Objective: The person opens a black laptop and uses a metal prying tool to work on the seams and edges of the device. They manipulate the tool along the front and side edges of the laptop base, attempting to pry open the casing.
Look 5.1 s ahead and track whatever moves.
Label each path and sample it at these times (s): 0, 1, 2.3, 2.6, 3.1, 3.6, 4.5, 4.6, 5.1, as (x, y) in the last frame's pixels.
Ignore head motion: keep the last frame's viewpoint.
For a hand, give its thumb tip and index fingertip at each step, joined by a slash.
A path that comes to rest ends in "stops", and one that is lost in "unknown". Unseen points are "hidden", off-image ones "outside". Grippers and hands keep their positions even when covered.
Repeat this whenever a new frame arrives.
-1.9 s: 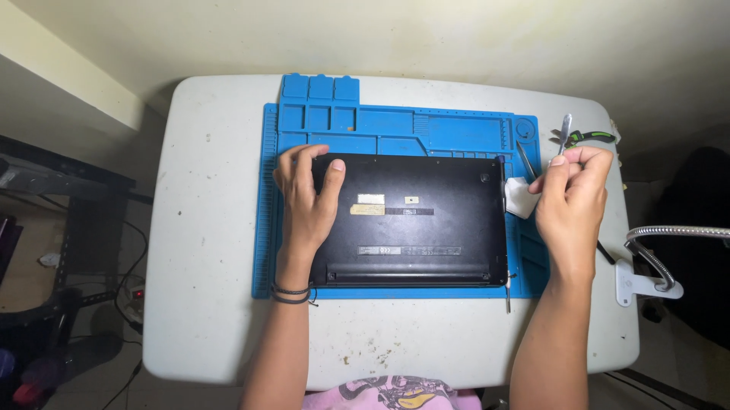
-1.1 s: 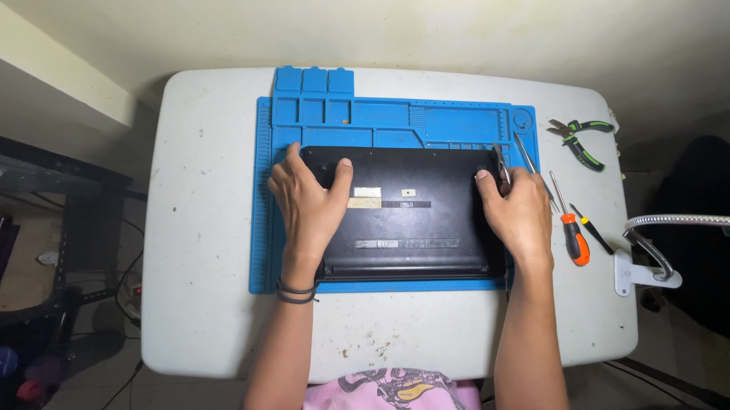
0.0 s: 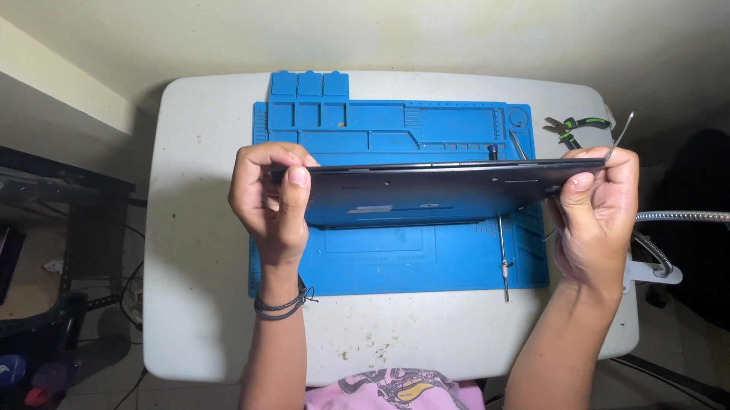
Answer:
black ASUS laptop: (428, 191) (429, 202) (406, 214) (407, 207) (403, 199) stops
flat metal prying tool: (608, 155) (557, 199) (507, 195) (507, 189) (501, 184) (521, 172) hidden hidden hidden
left hand: (296, 169)/(294, 166) (246, 191)/(325, 177) (331, 222)/(334, 168) (328, 218)/(326, 162) (323, 199)/(320, 144) (374, 281)/(373, 191) (379, 264)/(385, 232) (380, 263)/(383, 233) (338, 280)/(298, 174)
right hand: (578, 171)/(587, 162) (565, 164)/(551, 190) (486, 217)/(503, 188) (486, 210)/(504, 182) (477, 204)/(499, 181) (528, 186)/(532, 173) (426, 281)/(414, 209) (427, 276)/(411, 208) (434, 267)/(419, 234)

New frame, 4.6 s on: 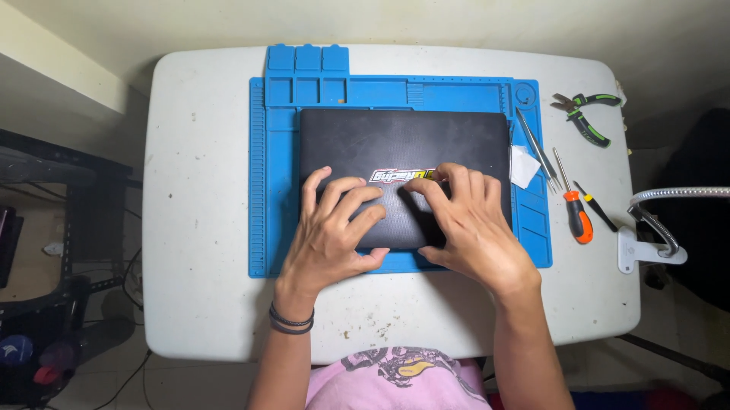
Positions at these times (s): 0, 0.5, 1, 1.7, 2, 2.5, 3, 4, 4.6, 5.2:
black ASUS laptop: (404, 179) (406, 180) (409, 179) (407, 165) (400, 150) (400, 145) (406, 146) stops
left hand: (382, 246)/(385, 216) (340, 263)/(298, 155) (339, 250)/(297, 157) (344, 242)/(335, 171) (344, 242)/(334, 171) (344, 242)/(334, 171) (345, 162)/(310, 119) (358, 172)/(338, 135) (418, 247)/(433, 223) (431, 244)/(439, 226)
right hand: (430, 259)/(414, 190) (438, 250)/(422, 216) (438, 243)/(436, 230) (474, 132)/(504, 157) (483, 89)/(493, 69) (466, 76)/(480, 17) (501, 149)/(510, 140) (505, 134)/(509, 137) (519, 189)/(513, 189) (526, 172)/(525, 165)

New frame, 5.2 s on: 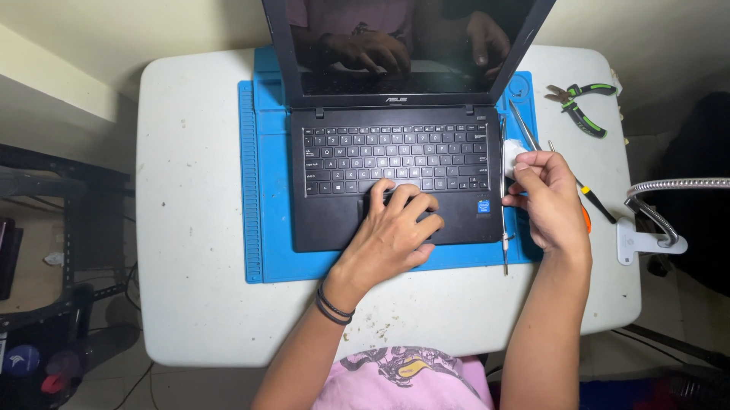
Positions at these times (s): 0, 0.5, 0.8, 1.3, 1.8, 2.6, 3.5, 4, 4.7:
left hand: (426, 243)/(433, 225) (435, 242)/(437, 228) (443, 239)/(441, 231) (429, 233)/(443, 237) (460, 262)/(441, 274) (435, 255)/(449, 246) (438, 255)/(443, 241) (432, 251)/(437, 241) (429, 251)/(440, 242)
right hand: (519, 166)/(519, 159) (511, 167)/(510, 162) (512, 168)/(512, 164) (507, 181)/(508, 189) (501, 182)/(512, 162) (514, 170)/(512, 157) (515, 163)/(510, 162) (523, 148)/(519, 143) (509, 128)/(513, 140)

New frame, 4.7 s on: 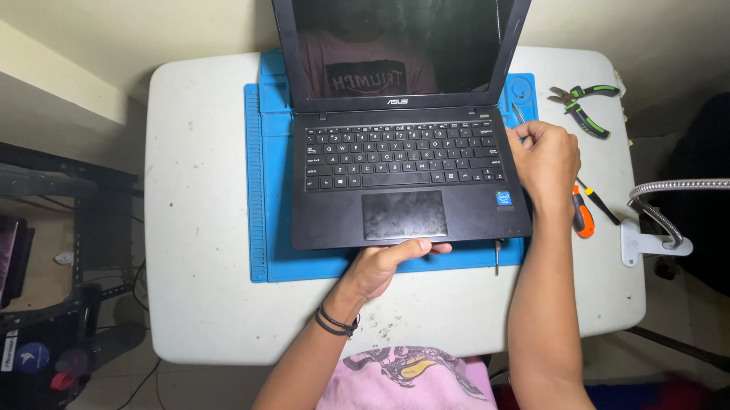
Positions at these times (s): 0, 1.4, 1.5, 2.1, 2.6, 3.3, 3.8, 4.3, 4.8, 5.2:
flat metal prying tool: hidden hidden hidden hidden (544, 164) (564, 159) (563, 149) (562, 147) (535, 164) (553, 163)
slim precision screwdriver with black handle: (497, 245) (503, 250) (508, 253) (521, 258) (530, 237) stops
right hand: (507, 132)/(512, 144) (510, 190)/(516, 155) (508, 190)/(517, 153) (508, 190)/(520, 153) (550, 171)/(551, 145) (560, 150)/(553, 155) (555, 151)/(557, 165) (552, 150)/(549, 167) (542, 171)/(535, 173) (553, 160)/(547, 162)

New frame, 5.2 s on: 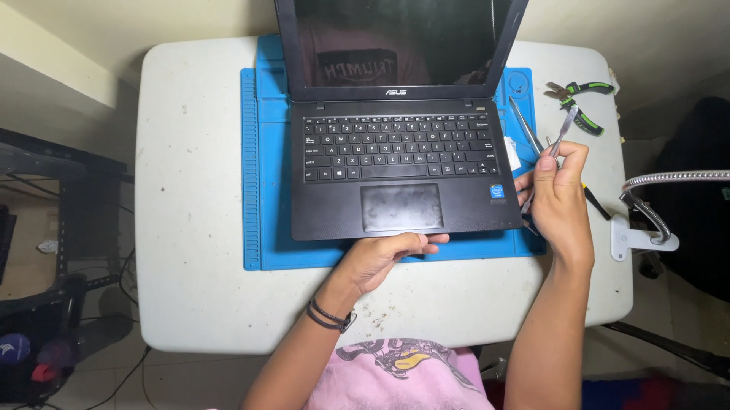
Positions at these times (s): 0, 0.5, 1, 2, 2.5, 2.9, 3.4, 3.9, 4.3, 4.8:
flat metal prying tool: (551, 157) (588, 159) (620, 161) (508, 241) (448, 292) (529, 202) (563, 157) (571, 148) (587, 160) (570, 218)
left hand: (423, 246)/(430, 232) (410, 237)/(398, 254) (400, 231)/(392, 254) (409, 239)/(424, 234) (405, 240)/(421, 242) (396, 237)/(420, 242) (394, 237)/(396, 269) (397, 237)/(431, 263) (412, 257)/(431, 248) (405, 247)/(422, 245)
right hand: (552, 154)/(545, 156) (588, 160)/(583, 167) (622, 164)/(614, 167) (489, 242)/(483, 248) (450, 297)/(425, 296) (515, 198)/(524, 191) (563, 152)/(554, 151) (586, 144)/(575, 138) (586, 153)/(578, 151) (560, 218)/(544, 219)

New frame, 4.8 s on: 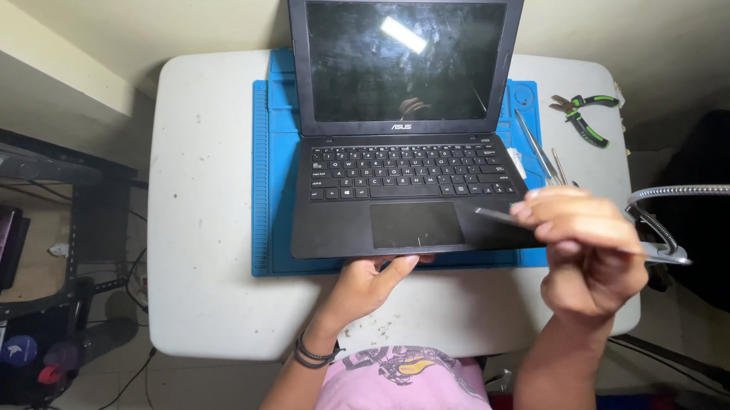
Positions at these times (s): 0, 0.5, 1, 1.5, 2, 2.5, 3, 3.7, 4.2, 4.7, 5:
flat metal prying tool: (576, 236) (538, 59) (530, 65) (542, 75) (541, 79) (569, 80) (591, 248) (423, 286) (453, 260) (478, 265) (485, 242)
left hand: (413, 257)/(429, 255) (408, 243)/(401, 277) (409, 245)/(393, 284) (410, 241)/(388, 278) (414, 228)/(387, 260) (413, 210)/(398, 249) (417, 218)/(422, 243) (422, 220)/(442, 214) (379, 228)/(428, 226) (365, 221)/(412, 221) (363, 221)/(408, 219)
right hand: (566, 236)/(551, 235) (519, 46)/(525, 28) (512, 64)/(507, 35) (516, 69)/(519, 56) (517, 68)/(521, 59) (572, 74)/(544, 90) (651, 324)/(615, 284) (450, 321)/(426, 302) (477, 280)/(459, 281) (513, 288)/(485, 281) (540, 263)/(500, 258)

